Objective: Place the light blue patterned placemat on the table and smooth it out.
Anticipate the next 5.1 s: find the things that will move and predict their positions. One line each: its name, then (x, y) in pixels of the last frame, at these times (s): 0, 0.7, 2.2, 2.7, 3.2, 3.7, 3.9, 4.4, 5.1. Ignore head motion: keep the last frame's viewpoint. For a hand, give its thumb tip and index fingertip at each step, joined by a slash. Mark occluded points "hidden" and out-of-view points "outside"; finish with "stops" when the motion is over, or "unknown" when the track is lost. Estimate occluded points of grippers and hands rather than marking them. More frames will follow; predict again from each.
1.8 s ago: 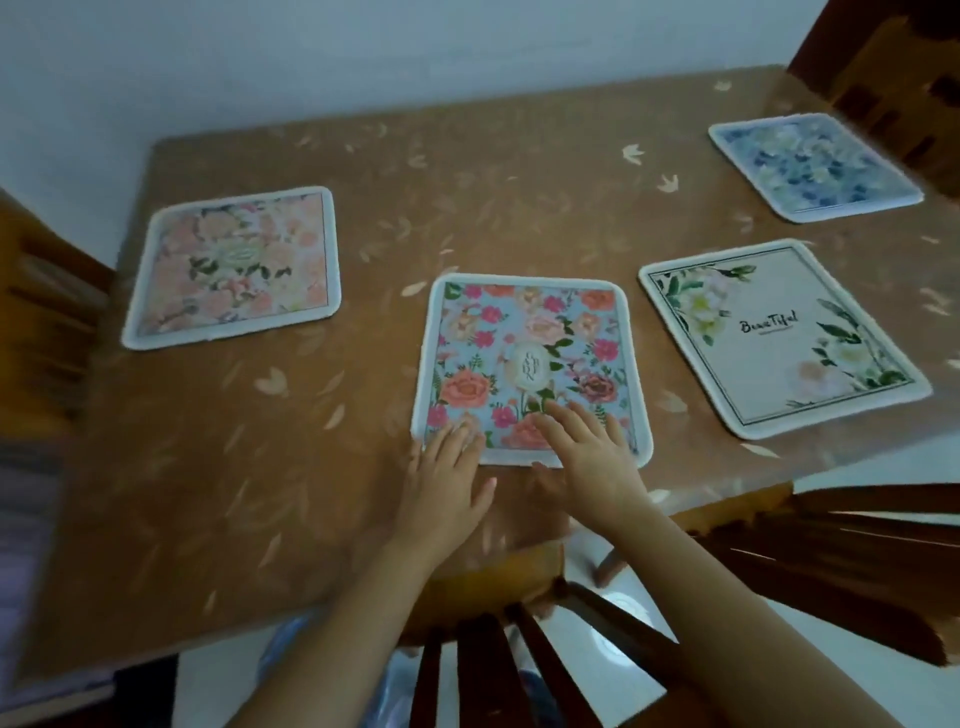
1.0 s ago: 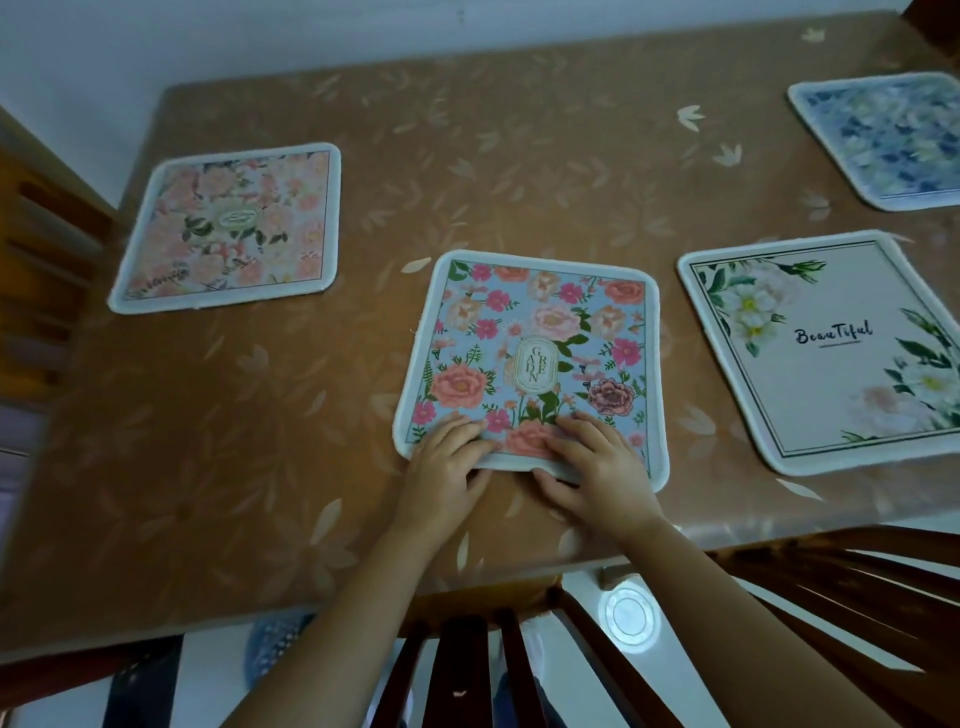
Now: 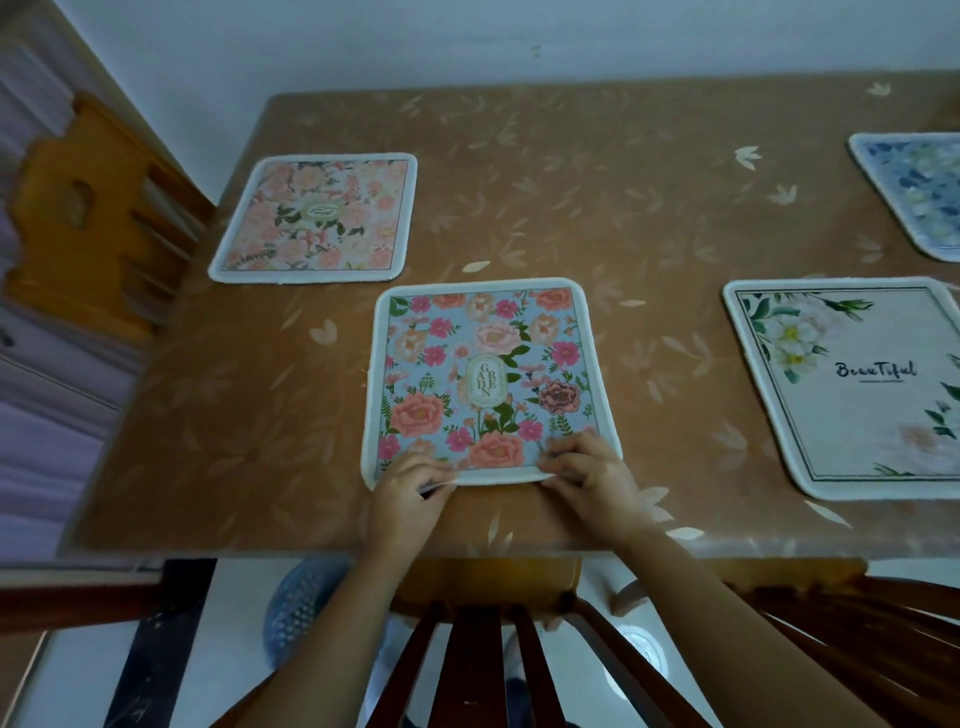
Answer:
left hand: (449, 489)/(452, 479) (451, 498)/(449, 494) (449, 505)/(448, 506) (449, 506)/(449, 508) (480, 496)/(469, 450) (479, 460)/(468, 417) (477, 402)/(464, 362) (442, 356)/(421, 319) (433, 482)/(417, 443)
right hand: (548, 487)/(545, 473) (559, 496)/(557, 488) (573, 513)/(575, 505) (572, 517)/(575, 506) (553, 507)/(558, 481) (491, 434)/(511, 378) (490, 385)/(514, 335) (506, 341)/(528, 299) (533, 472)/(560, 415)

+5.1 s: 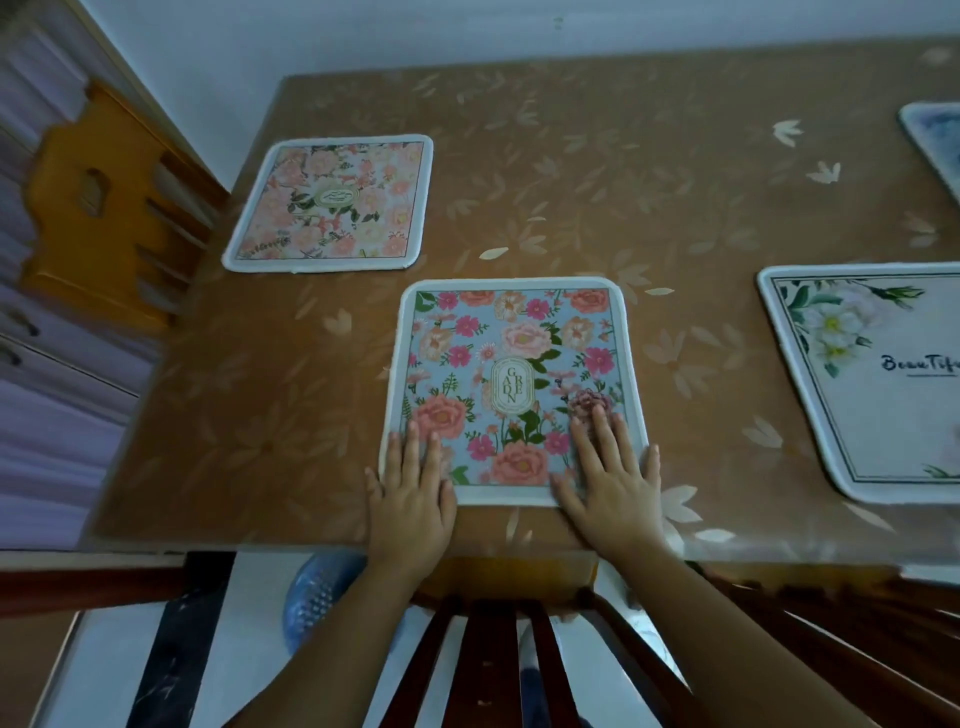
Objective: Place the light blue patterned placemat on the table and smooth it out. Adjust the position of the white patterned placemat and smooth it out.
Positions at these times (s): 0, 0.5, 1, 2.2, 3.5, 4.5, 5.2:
white floral placemat with "Beautiful" lettering: (922, 372) (922, 372) (922, 372) (922, 372) (932, 374) (932, 377) (941, 380)
left hand: (450, 478)/(433, 437) (527, 561)/(508, 500) (800, 721)/(780, 621) outside (921, 506)/(922, 494) (928, 501)/(920, 497) (933, 503)/(920, 501)
right hand: (553, 469)/(582, 410) (604, 578)/(628, 515) outside/(953, 653) outside outside outside outside

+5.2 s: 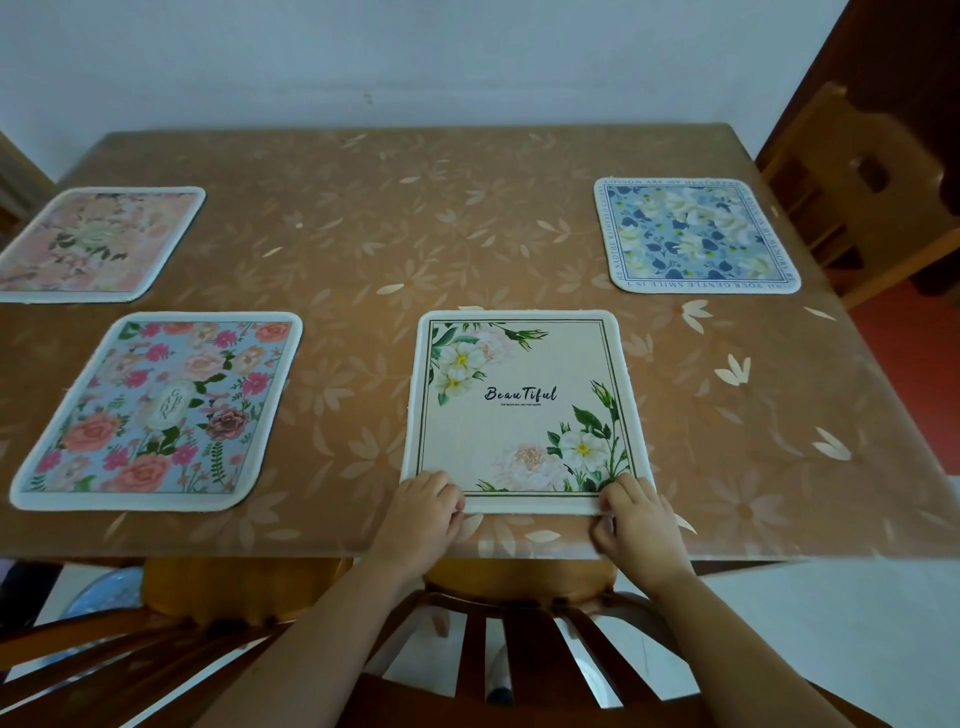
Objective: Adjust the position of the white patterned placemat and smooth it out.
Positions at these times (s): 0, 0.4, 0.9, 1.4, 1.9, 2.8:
left hand: (463, 504)/(461, 503) (475, 506)/(477, 466) (505, 473)/(508, 422) (489, 452)/(481, 409) (485, 518)/(477, 482) (175, 647)/(178, 573)
right hand: (606, 525)/(608, 513) (587, 503)/(588, 481) (533, 454)/(546, 402) (556, 420)/(568, 375) (552, 467)/(570, 425) (212, 615)/(246, 541)

